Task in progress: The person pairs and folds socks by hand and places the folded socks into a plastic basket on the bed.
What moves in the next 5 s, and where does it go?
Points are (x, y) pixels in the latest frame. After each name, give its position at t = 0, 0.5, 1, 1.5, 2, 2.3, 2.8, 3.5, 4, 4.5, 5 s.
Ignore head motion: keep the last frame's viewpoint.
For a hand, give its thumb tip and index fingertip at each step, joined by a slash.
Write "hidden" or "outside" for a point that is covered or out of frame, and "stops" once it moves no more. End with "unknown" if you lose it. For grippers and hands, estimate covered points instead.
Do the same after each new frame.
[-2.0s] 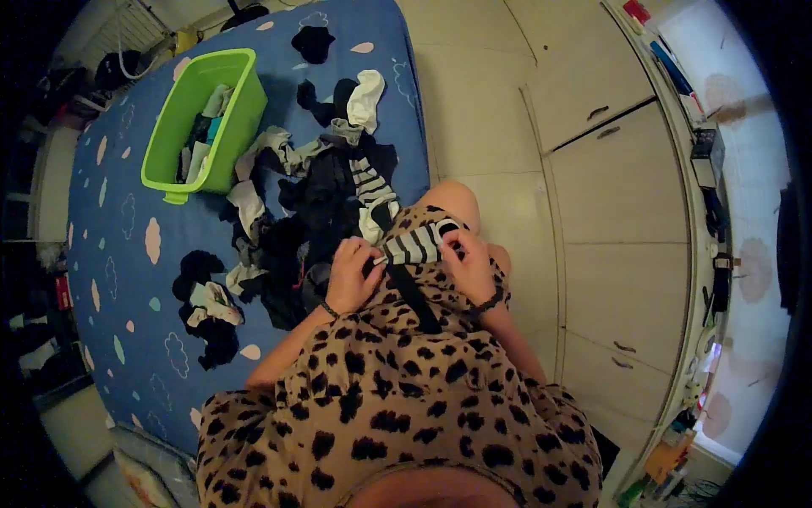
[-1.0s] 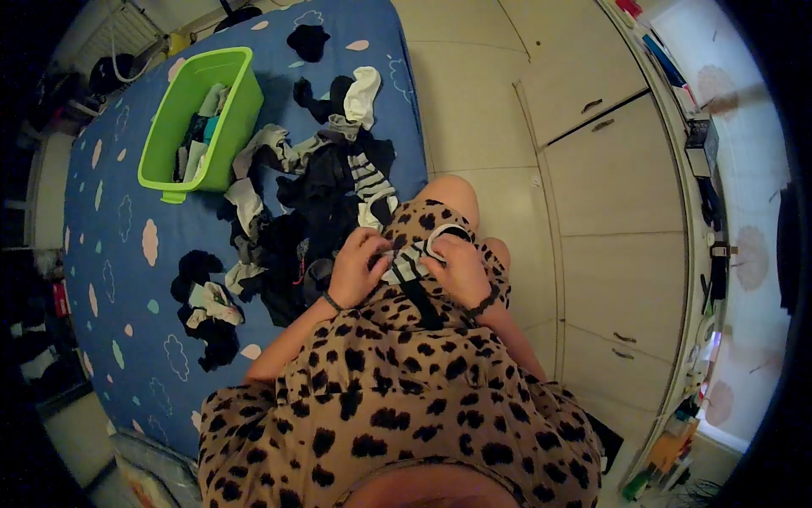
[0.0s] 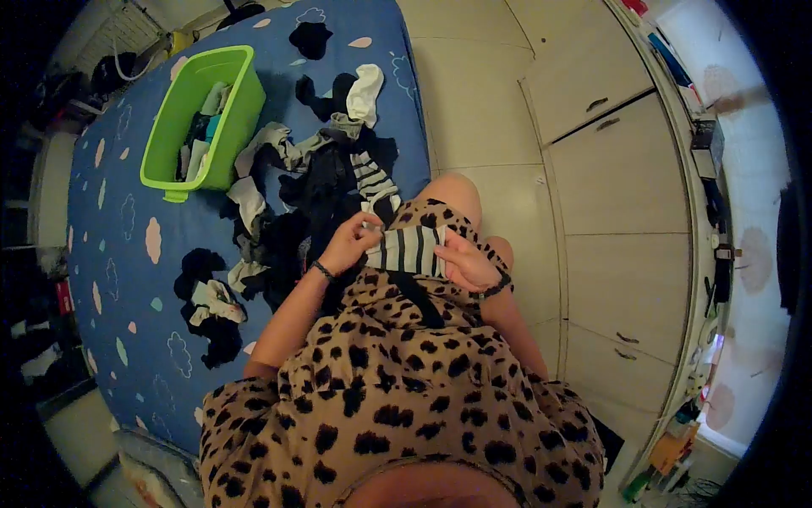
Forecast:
black and white striped sock: (407, 249) (408, 245) (429, 260) (433, 262) (440, 238) (439, 230) (427, 232) (423, 233) (435, 201) (436, 214) (436, 214)
left hand: (376, 229)/(374, 230) (377, 216)/(377, 223) (416, 276)/(436, 246) (413, 288)/(430, 283) (429, 282)/(457, 258) (434, 274)/(445, 233) (408, 275)/(400, 229) (388, 239)/(387, 224) (400, 183)/(389, 153) (426, 252)/(429, 240) (429, 255)/(426, 243)
right hand: (440, 245)/(422, 232) (441, 238)/(433, 238) (453, 268)/(449, 268) (451, 257)/(459, 252) (458, 222)/(469, 222) (479, 196)/(491, 184) (445, 241)/(468, 205) (461, 224)/(461, 224) (480, 254)/(481, 247) (455, 252)/(460, 250) (454, 242)/(455, 247)

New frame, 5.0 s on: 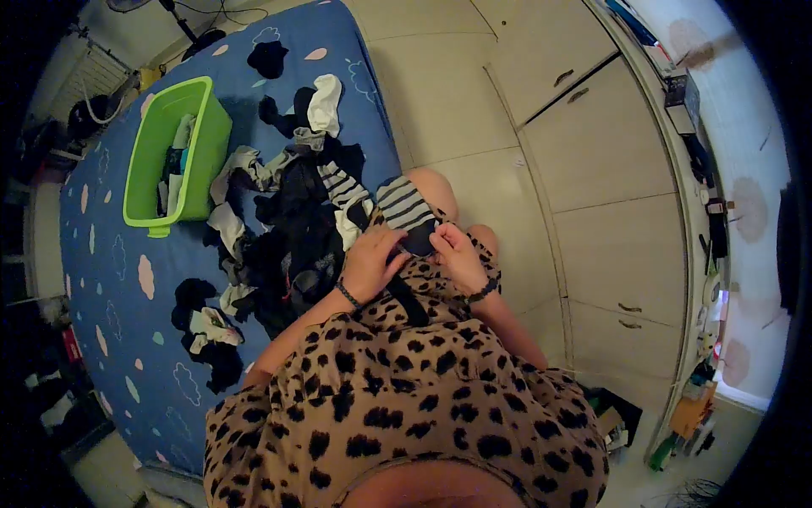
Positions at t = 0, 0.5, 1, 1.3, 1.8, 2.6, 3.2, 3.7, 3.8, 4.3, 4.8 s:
black and white striped sock: (406, 212) (408, 218) (405, 214) (408, 215) (406, 215) (410, 219) (416, 204) (404, 220) (405, 226) (428, 235) (431, 231)
left hand: (404, 254)/(399, 243) (379, 224)/(374, 218) (405, 223)/(394, 189) (389, 208)/(382, 190) (384, 221)/(384, 206) (392, 189)/(396, 180) (376, 206)/(387, 199) (359, 192)/(355, 194) (361, 200)/(357, 201) (421, 236)/(435, 223) (421, 240)/(441, 213)
right hand: (430, 238)/(431, 242) (439, 252)/(445, 248) (406, 245)/(408, 209) (428, 230)/(434, 205) (430, 263)/(435, 248) (435, 251)/(440, 249) (458, 217)/(456, 216) (473, 204)/(475, 206) (470, 204)/(473, 208) (457, 241)/(457, 223) (449, 242)/(451, 227)

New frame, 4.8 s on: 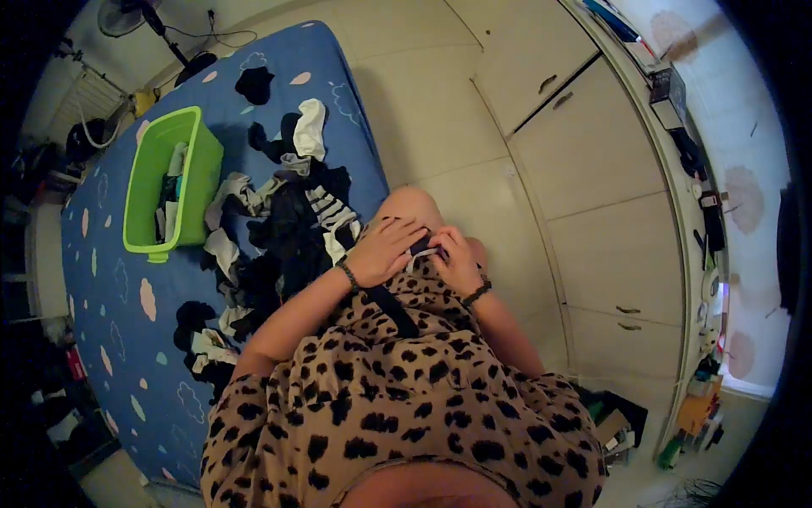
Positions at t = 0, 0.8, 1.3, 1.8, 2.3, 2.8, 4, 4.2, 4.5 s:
black and white striped sock: (416, 248) (418, 234) (381, 253) (386, 250) (365, 255) (361, 257) (376, 265) stops
black and white striped sock: (330, 210) (330, 210) (330, 210) (330, 210) (330, 210) (316, 210) (340, 225) (344, 235) (351, 245)
left hand: (406, 257)/(424, 230) (407, 247)/(415, 220) (338, 255)/(337, 264) (345, 252)/(340, 257) (355, 263)/(344, 254) (334, 229)/(325, 232) (312, 220)/(306, 224) (327, 212)/(344, 209) (364, 267)/(366, 236)
right hand: (435, 257)/(436, 243) (447, 221)/(452, 221) (427, 228)/(431, 233) (440, 214)/(440, 219) (381, 264)/(373, 234) (381, 273)/(368, 244) (386, 227)/(400, 235) (377, 228)/(399, 242) (380, 226)/(401, 238)

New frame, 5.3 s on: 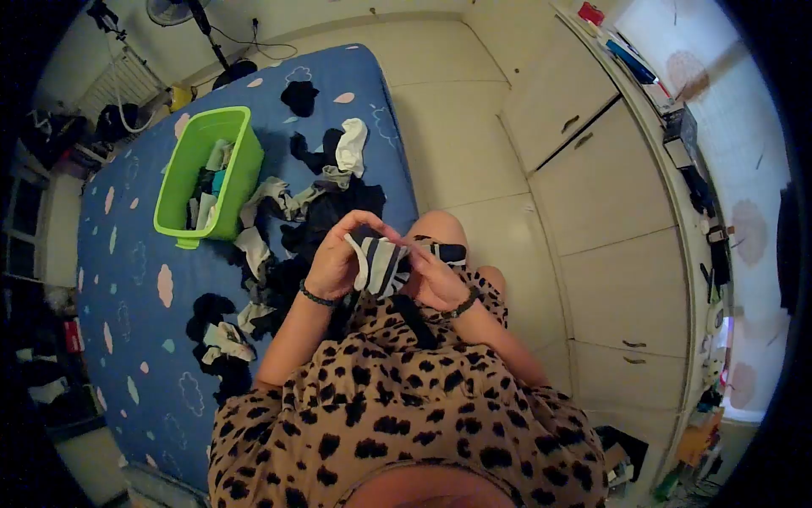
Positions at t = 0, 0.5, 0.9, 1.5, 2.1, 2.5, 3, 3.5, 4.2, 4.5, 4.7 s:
black and white striped sock: (379, 263) (403, 250) (414, 253) (412, 238) (421, 262) (398, 250) (410, 263) (405, 268) (438, 287) (418, 266) (414, 264)
left hand: (366, 229)/(375, 225) (345, 238)/(353, 229) (363, 257)/(365, 246) (359, 249)/(341, 250) (366, 275)/(380, 263) (365, 258)/(373, 229) (383, 258)/(403, 242) (387, 262)/(383, 271) (407, 297)/(403, 291) (386, 266)/(384, 268) (379, 260)/(378, 263)
right hand: (412, 259)/(397, 241) (453, 239)/(449, 233) (462, 231)/(457, 223) (465, 222)/(460, 218) (464, 239)/(458, 242) (429, 251)/(434, 237) (434, 249)/(417, 234) (429, 256)/(427, 243) (477, 267)/(475, 264) (470, 243)/(464, 246) (458, 250)/(457, 256)

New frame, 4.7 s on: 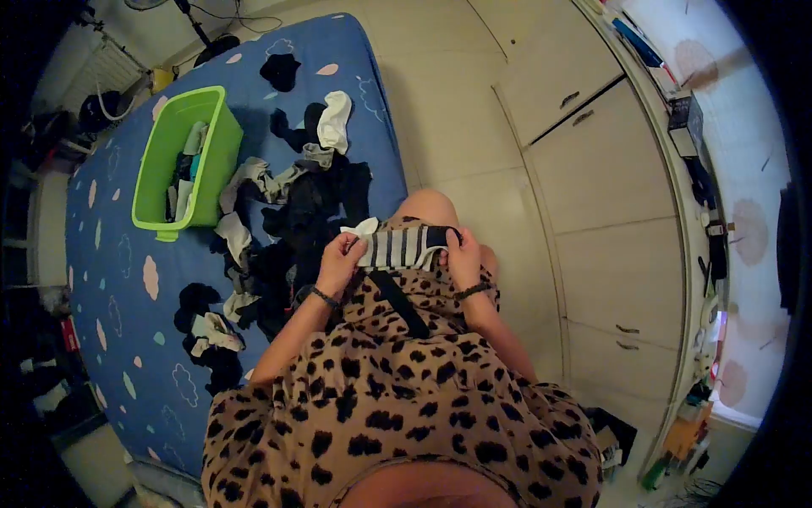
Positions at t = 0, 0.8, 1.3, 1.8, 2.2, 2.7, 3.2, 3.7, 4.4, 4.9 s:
black and white striped sock: (396, 262) (395, 251) (397, 250) (421, 250) (432, 251) (431, 242) (417, 242) (365, 259) (368, 265) (410, 261)
black and white striped sock: (402, 246) (402, 246) (408, 245) (418, 238) (425, 240) (424, 236) (418, 237) (392, 253) (396, 252) (414, 247)
left hand: (364, 243)/(364, 246) (376, 236)/(375, 242) (383, 263)/(370, 240) (413, 261)/(419, 254) (417, 261)/(427, 240) (423, 266)/(427, 239) (429, 288)/(441, 253) (367, 254)/(360, 245) (367, 279)/(381, 252) (377, 276)/(389, 267)
right hand: (448, 231)/(447, 237) (450, 229)/(454, 232) (454, 208)/(464, 208) (432, 255)/(441, 259) (445, 256)/(439, 255) (458, 225)/(461, 222) (452, 212)/(455, 209) (415, 236)/(417, 206) (414, 242)/(416, 209) (446, 262)/(442, 234)

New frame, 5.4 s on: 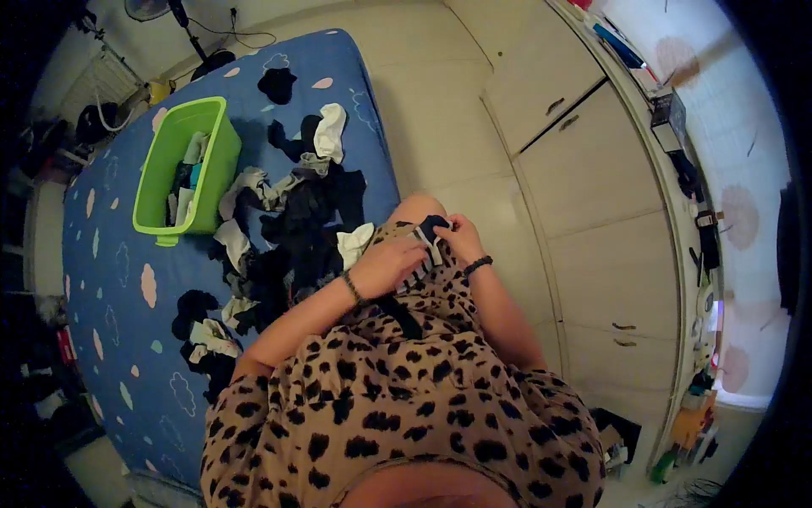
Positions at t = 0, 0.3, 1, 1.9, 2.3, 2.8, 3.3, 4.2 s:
black and white striped sock: (420, 257) (414, 264) (412, 265) (415, 263) (417, 268) (422, 274) (382, 264) (298, 243)
black and white striped sock: (420, 255) (414, 263) (412, 263) (415, 262) (417, 267) (422, 273) (382, 264) (298, 243)
left hand: (416, 265)/(421, 258) (414, 225)/(425, 234) (415, 250)/(424, 239) (408, 233)/(415, 224) (413, 249)/(413, 241) (418, 259)/(422, 245) (403, 287)/(412, 280) (302, 252)/(294, 231)
right hand: (435, 227)/(440, 223) (434, 231)/(442, 221) (428, 239)/(430, 238) (426, 236)/(422, 217) (435, 255)/(429, 248) (424, 258)/(421, 241) (418, 278)/(415, 264) (315, 252)/(302, 239)

